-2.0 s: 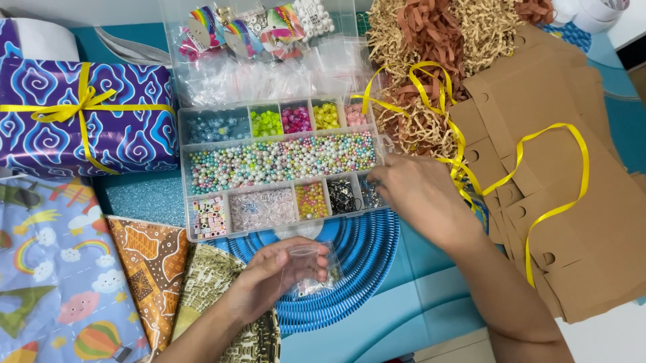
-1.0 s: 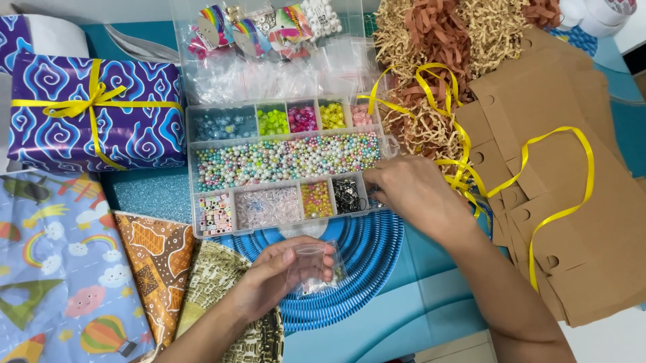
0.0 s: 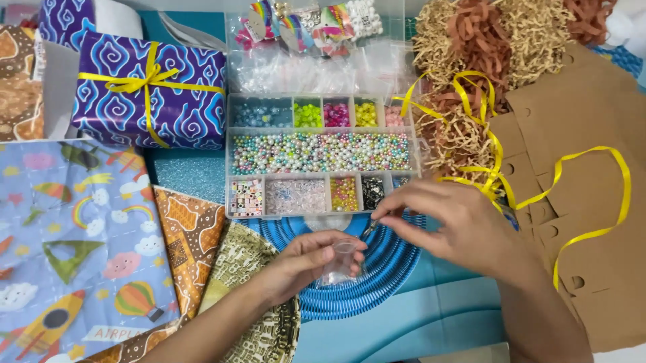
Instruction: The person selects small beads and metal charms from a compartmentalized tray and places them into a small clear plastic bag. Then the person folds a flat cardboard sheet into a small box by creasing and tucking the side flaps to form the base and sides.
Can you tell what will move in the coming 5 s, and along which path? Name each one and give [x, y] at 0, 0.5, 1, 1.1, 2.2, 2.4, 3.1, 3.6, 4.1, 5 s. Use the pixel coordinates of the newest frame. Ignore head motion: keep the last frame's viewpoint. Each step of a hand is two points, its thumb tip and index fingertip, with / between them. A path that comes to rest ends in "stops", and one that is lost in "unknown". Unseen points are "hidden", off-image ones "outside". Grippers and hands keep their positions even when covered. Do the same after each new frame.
small clear plastic zip bag: [340, 258] [340, 264] [337, 242] [339, 240] [345, 251] [345, 252] [348, 249] [348, 251] [386, 251] [363, 248]
clear plastic bag of beads: [338, 277] [338, 277] [338, 277] [338, 277] [338, 277] [338, 277] [338, 277] [338, 277] [342, 259] [349, 269]
left hand: [339, 255]/[365, 247] [339, 263]/[361, 252] [332, 234]/[350, 237] [335, 237]/[346, 231] [344, 248]/[340, 243] [344, 250]/[340, 247] [342, 247]/[336, 249] [345, 253]/[339, 249] [358, 277]/[351, 233] [333, 241]/[337, 222]
right hand: [383, 224]/[379, 219] [365, 245]/[351, 240] [349, 238]/[344, 226] [353, 230]/[349, 224] [357, 241]/[365, 228] [355, 245]/[368, 231] [358, 243]/[370, 232] [358, 246]/[373, 235] [389, 249]/[388, 243] [381, 243]/[379, 238]

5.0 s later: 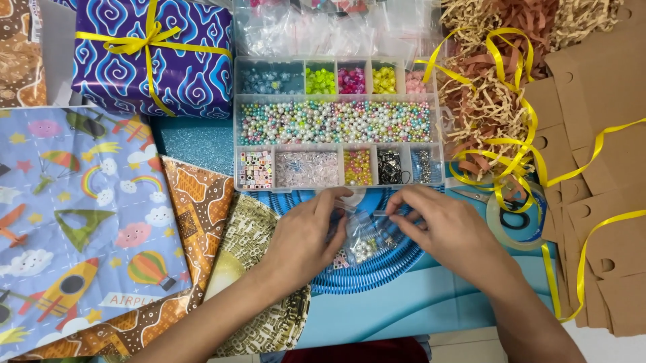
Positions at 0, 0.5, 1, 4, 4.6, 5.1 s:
clear plastic bag of beads: [359, 247] [361, 251] [362, 251] [406, 305] hidden hidden
flat brown cardboard box sheet: [609, 188] [609, 188] [609, 188] outside [364, 238] [312, 260]
left hand: [344, 218]/[348, 198] [346, 221]/[345, 193] [354, 222]/[354, 209] outside/[346, 262] [271, 336]/outside outside/[278, 311]
right hand: [394, 222]/[392, 216] [385, 243]/[373, 235] [373, 258]/[368, 241] outside [582, 307]/[576, 316] [482, 270]/[448, 282]

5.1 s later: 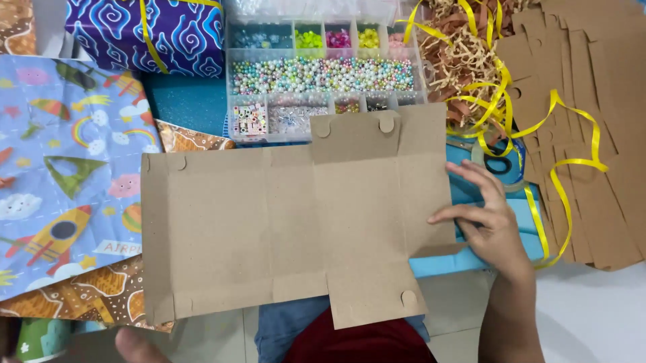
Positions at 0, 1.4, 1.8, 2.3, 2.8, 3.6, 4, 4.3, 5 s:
flat brown cardboard box sheet: [303, 222] [300, 219] [297, 230] [291, 233] [291, 233] [290, 234] [290, 229] [338, 225] [341, 222]
left hand: [279, 298]/[273, 239] [350, 244]/[336, 239] [366, 263]/[363, 233] [379, 286]/[371, 236] [393, 309]/[376, 233] [387, 295]/[370, 232] [391, 296]/[369, 226] [399, 282]/[394, 241] [347, 283]/[340, 258]
right hand: [464, 203]/[435, 216] [438, 236]/[427, 231] [365, 317]/[361, 252] [412, 325]/[409, 267] [396, 322]/[414, 248] [375, 327]/[383, 253] [388, 302]/[412, 229] [396, 290]/[394, 239] [410, 237]/[402, 223]

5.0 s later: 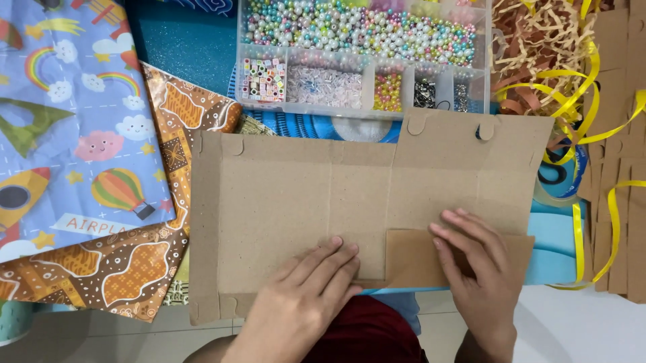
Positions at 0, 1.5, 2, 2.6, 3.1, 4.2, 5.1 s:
flat brown cardboard box sheet: [361, 214] [370, 214] [372, 213] [377, 202] [369, 218] [375, 216] [376, 211]
left hand: [361, 287]/[356, 258] [353, 301]/[343, 278] [352, 286]/[346, 258] [350, 242]/[352, 240] [348, 256]/[342, 249] [352, 258]/[348, 250] [352, 298]/[345, 274]
right hand: [438, 242]/[432, 224] [373, 271]/[388, 219] [369, 276]/[383, 223] [379, 240]/[375, 222] [367, 260]/[375, 227] [369, 263]/[379, 230] [382, 297]/[358, 279]

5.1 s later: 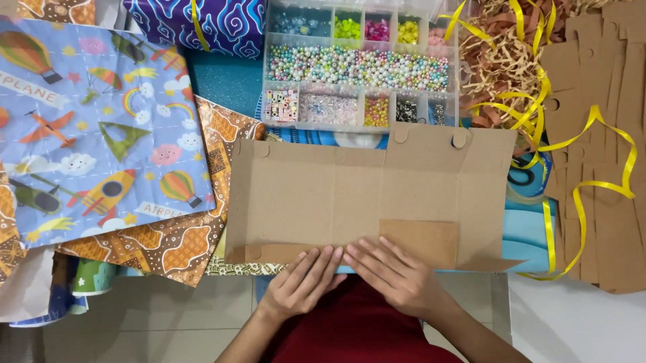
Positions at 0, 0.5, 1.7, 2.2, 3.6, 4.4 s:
flat brown cardboard box sheet: [363, 205] [370, 207] [369, 206] [374, 215] [384, 213] [382, 206]
left hand: [345, 275]/[339, 254] [350, 274]/[339, 252] [324, 274]/[324, 244] [309, 282]/[305, 252] [256, 256]/[241, 228] [338, 208]/[282, 146]
right hand: [368, 272]/[349, 257] [373, 273]/[362, 265] [347, 267]/[331, 255] [336, 276]/[321, 263] [340, 273]/[320, 266] [334, 275]/[320, 267]

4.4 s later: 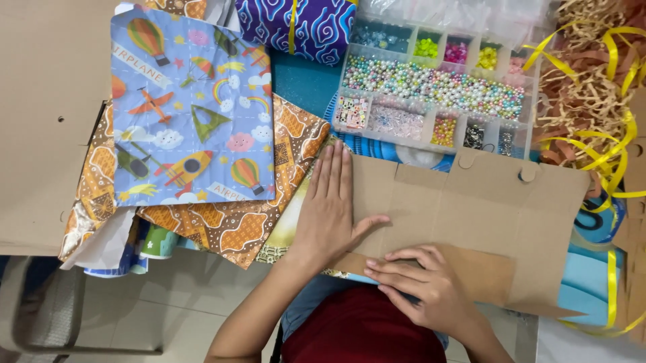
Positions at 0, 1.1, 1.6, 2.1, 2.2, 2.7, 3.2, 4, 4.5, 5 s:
flat brown cardboard box sheet: [439, 224] [443, 218] [434, 222] [411, 229] [417, 229] [416, 226] [415, 228] [409, 231] stops
left hand: [391, 218]/[348, 150] [392, 215]/[366, 153] [391, 213]/[367, 152] [413, 260]/[415, 222] [449, 306]/[471, 261] [462, 324]/[521, 279] [466, 326]/[516, 279] [479, 309]/[475, 223] [479, 311]/[482, 226] [476, 314]/[508, 250]
right hand: [378, 284]/[366, 272] [405, 270]/[389, 266] [485, 320]/[461, 319] [530, 290]/[536, 265] [518, 285]/[528, 257] [528, 238]/[524, 212] [513, 213]/[504, 193] [488, 253]/[480, 219] [473, 258]/[481, 200] [529, 193]/[545, 155]

